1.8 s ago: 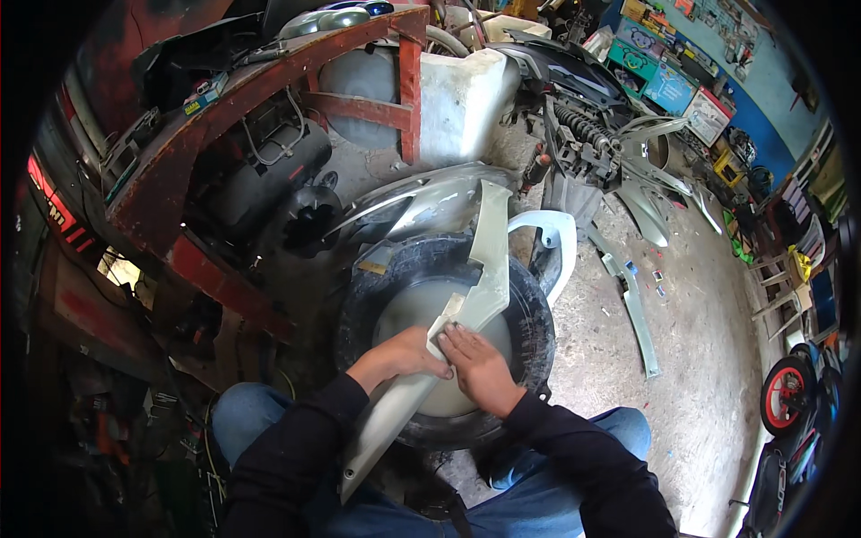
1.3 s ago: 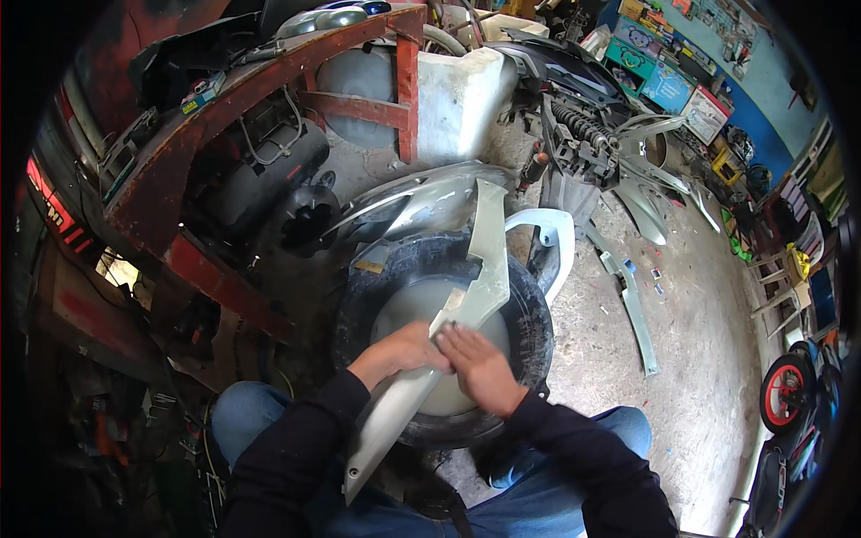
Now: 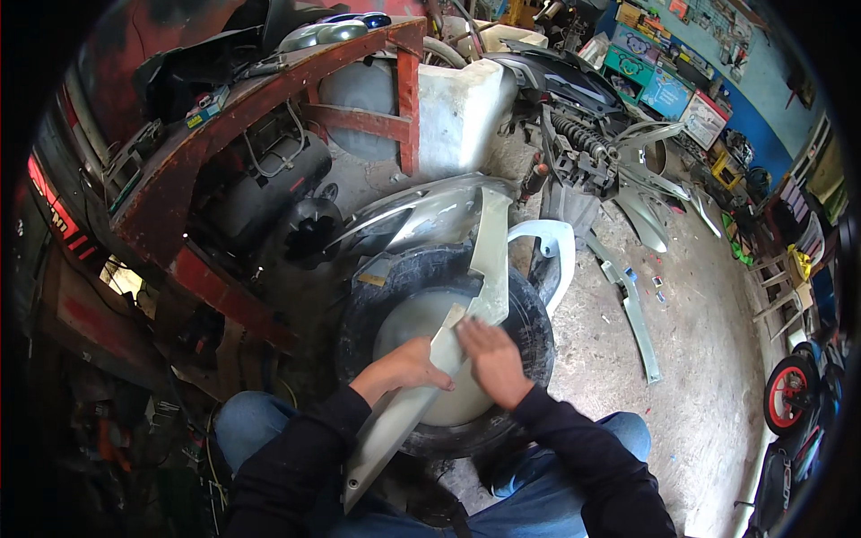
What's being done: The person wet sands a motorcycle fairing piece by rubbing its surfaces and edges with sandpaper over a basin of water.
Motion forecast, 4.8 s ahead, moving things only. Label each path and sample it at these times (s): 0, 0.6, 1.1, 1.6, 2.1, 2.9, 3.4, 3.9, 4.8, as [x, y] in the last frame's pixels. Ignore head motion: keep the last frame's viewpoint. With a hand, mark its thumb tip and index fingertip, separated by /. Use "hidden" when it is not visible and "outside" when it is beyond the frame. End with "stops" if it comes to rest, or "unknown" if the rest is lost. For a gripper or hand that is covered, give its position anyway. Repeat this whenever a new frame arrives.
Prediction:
small dark sandpaper piece: [465, 323] [479, 297] [467, 316] [455, 336] [438, 346] [460, 331] [473, 322] [476, 310] [433, 356]
left hand: [450, 381]/[447, 354] [453, 379]/[459, 350] [454, 378]/[460, 357] [453, 378]/[459, 349] [452, 380]/[458, 353] [443, 418]/[420, 372] [441, 398]/[419, 364] [445, 398]/[425, 360] [440, 389]/[427, 362]
right hand: [475, 349]/[465, 322] [493, 320]/[474, 295] [481, 351]/[468, 329] [480, 350]/[463, 330] [467, 358]/[444, 340] [453, 383]/[434, 362] [484, 353]/[469, 326] [491, 346]/[473, 316] [455, 384]/[432, 365]

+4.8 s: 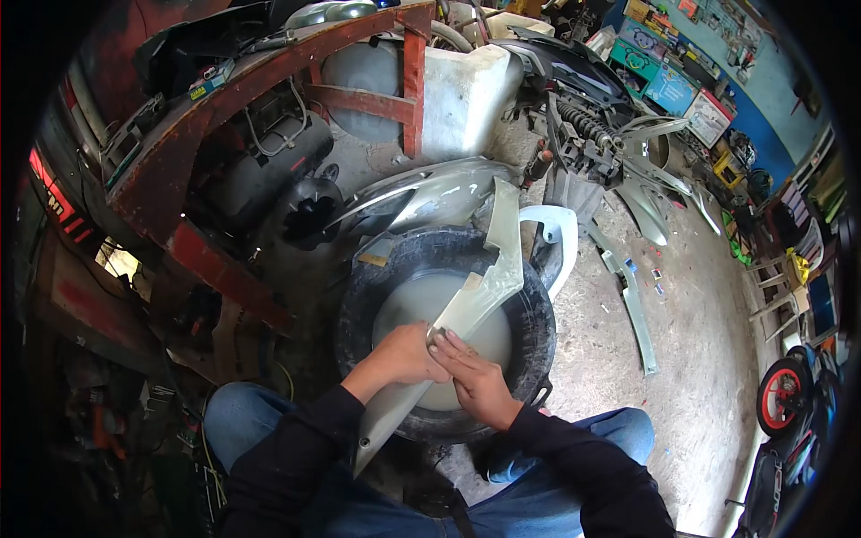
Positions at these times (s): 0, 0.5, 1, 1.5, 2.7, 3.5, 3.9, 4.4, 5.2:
long pale silver-green fairing piece: [465, 312] [470, 308] [473, 305] [470, 302] [467, 294] [462, 288] [471, 282] [459, 313] [464, 310]
small dark sandpaper piece: [436, 338] [441, 322] [440, 318] [435, 323] [480, 360] [439, 329] [447, 313] [470, 281] [486, 284]
left hand: [442, 372]/[429, 344] [445, 374]/[429, 341] [445, 379]/[427, 350] [440, 365]/[428, 338] [449, 346]/[423, 305] [430, 364]/[421, 343] [443, 358]/[419, 333] [436, 373]/[412, 329] [429, 380]/[410, 336]
right hand: [457, 367]/[434, 347] [457, 352]/[438, 328] [462, 342]/[442, 320] [457, 356]/[436, 330] [478, 352]/[475, 350] [458, 336]/[440, 324] [465, 328]/[448, 307] [480, 307]/[466, 282] [498, 307]/[484, 285]

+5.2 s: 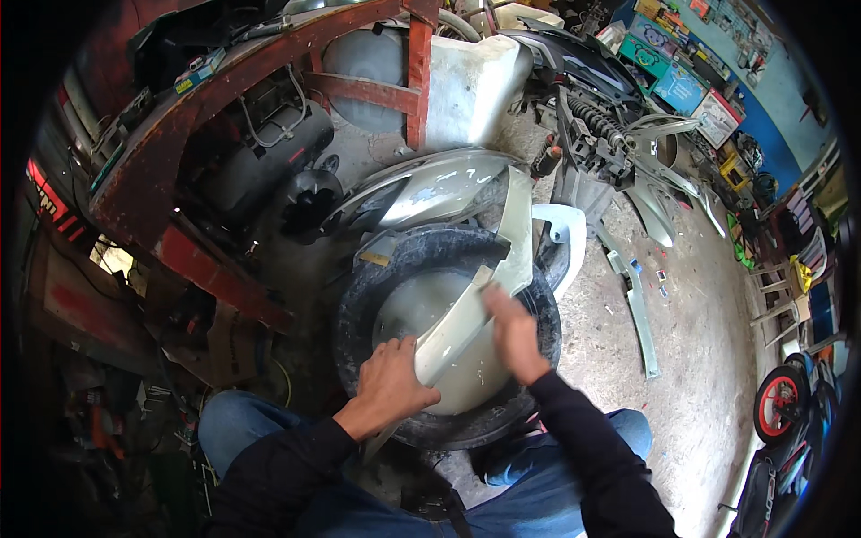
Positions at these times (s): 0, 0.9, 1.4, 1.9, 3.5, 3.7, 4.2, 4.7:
small dark sandpaper piece: [488, 289] [468, 296] [459, 295] [468, 292] [439, 323] [476, 278] [480, 278] [476, 291]
left hand: [428, 389]/[409, 343] [433, 374]/[416, 325] [434, 377]/[417, 329] [431, 376]/[415, 329] [435, 374]/[417, 330] [438, 375]/[419, 329] [434, 372]/[416, 325] [436, 373]/[411, 326]
right hand: [500, 313]/[486, 290] [477, 326]/[461, 300] [465, 327]/[452, 301] [479, 316]/[467, 289] [473, 320]/[460, 297] [475, 312]/[462, 289] [458, 328]/[472, 286] [445, 348]/[475, 292]

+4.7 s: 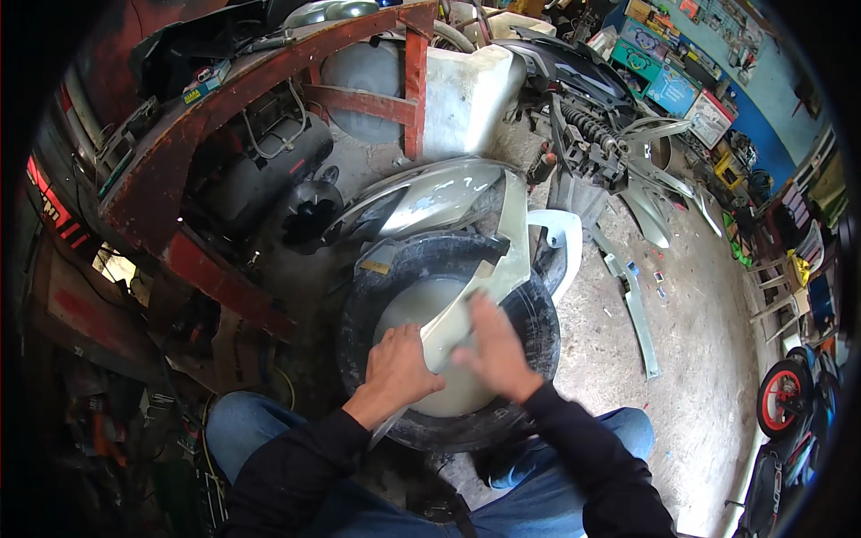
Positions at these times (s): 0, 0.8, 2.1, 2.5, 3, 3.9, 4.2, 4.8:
long pale silver-green fairing piece: [456, 319] [476, 295] [467, 318] [462, 323] [468, 317] [475, 297] [478, 303] [473, 320]
small dark sandpaper piece: [478, 295] [461, 301] [488, 280] [477, 295] [482, 286] [457, 308] [448, 322] [483, 282]
left hand: [440, 375]/[415, 329] [435, 378]/[415, 334] [413, 365]/[424, 326] [410, 379]/[432, 339] [408, 381]/[431, 338] [414, 376]/[436, 339] [412, 383]/[433, 344] [419, 386]/[440, 348]
right hand: [448, 350]/[477, 295] [444, 329]/[470, 293] [497, 319]/[485, 279] [486, 329]/[472, 305] [488, 315]/[476, 292] [481, 324]/[465, 305] [477, 327]/[461, 307] [484, 317]/[472, 293]

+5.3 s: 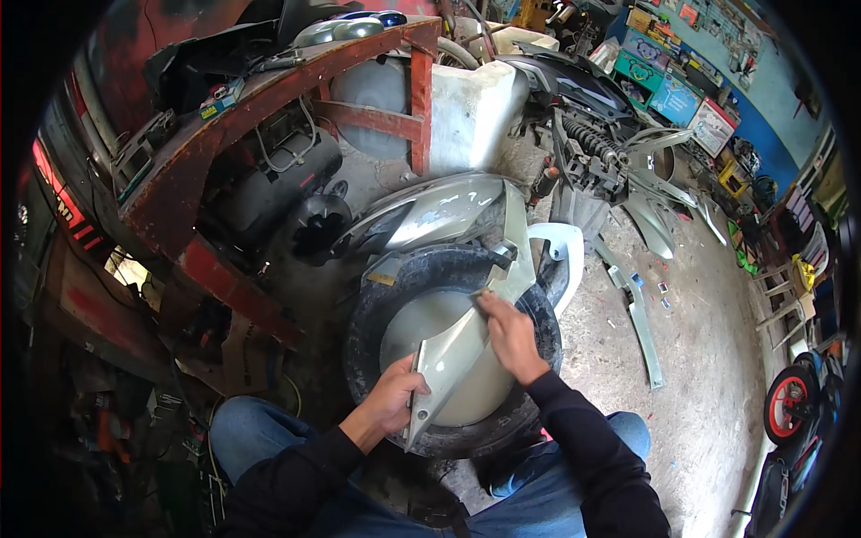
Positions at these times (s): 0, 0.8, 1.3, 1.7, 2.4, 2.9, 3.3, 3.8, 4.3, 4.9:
long pale silver-green fairing piece: [471, 327] [462, 327] [468, 320] [461, 324] [463, 322] [465, 320] [468, 305] stops
small dark sandpaper piece: [480, 297] [478, 320] [513, 291] [475, 319] [472, 301] [481, 293] [444, 334] [429, 357] [422, 374] [468, 315]
left hand: [423, 386]/[442, 350] [421, 376]/[441, 344] [422, 374]/[441, 344] [420, 377]/[441, 341] [413, 376]/[434, 341] [416, 373]/[439, 339] [412, 370]/[434, 338] [412, 332]/[442, 325] [392, 310]/[448, 322] [419, 328]/[443, 322]
right hand: [487, 325]/[474, 305] [486, 329]/[480, 303] [519, 286]/[516, 276] [488, 327]/[474, 307] [476, 326]/[465, 308] [480, 314]/[467, 296] [462, 337]/[447, 319] [450, 364]/[435, 341] [440, 384]/[425, 359] [460, 361]/[450, 334]

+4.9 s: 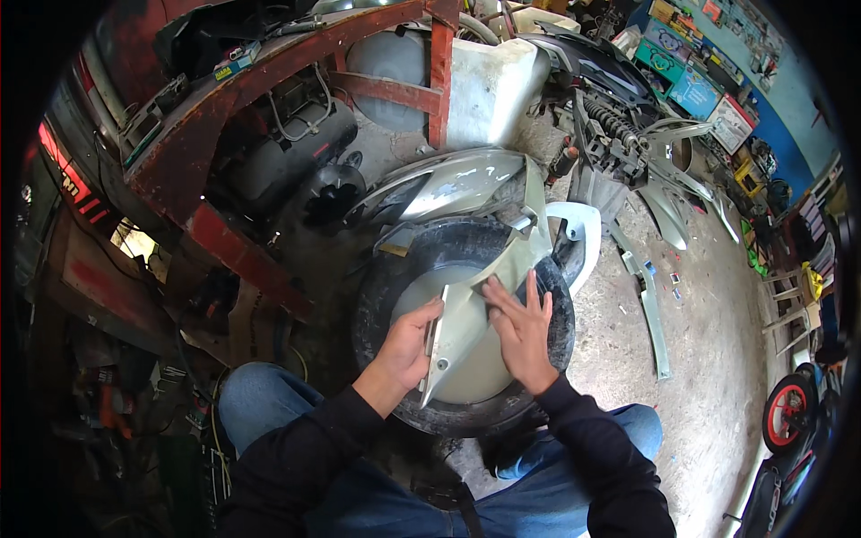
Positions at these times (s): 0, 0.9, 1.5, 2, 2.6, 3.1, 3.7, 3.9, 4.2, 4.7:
long pale silver-green fairing piece: [484, 282] [490, 281] [494, 278] [497, 284] [496, 284] [496, 281] [498, 280] [498, 281] [497, 280] [501, 274]
small dark sandpaper piece: [487, 289] [448, 313] [487, 288] [472, 316] [453, 335] [448, 339] [463, 315] [433, 379] [456, 323] [476, 299]
left hand: [436, 300]/[460, 295] [428, 304]/[452, 302] [441, 299]/[465, 299] [448, 294]/[474, 297] [446, 296]/[473, 298] [447, 294]/[471, 296] [452, 289]/[477, 282] stops
right hand: [476, 336]/[467, 308] [477, 314]/[465, 294] [483, 322]/[474, 295] [485, 343]/[470, 314] [484, 354]/[465, 328] [484, 355]/[458, 332] [490, 335]/[461, 316] [475, 372]/[444, 354] [480, 345]/[457, 323] [496, 332]/[471, 308]

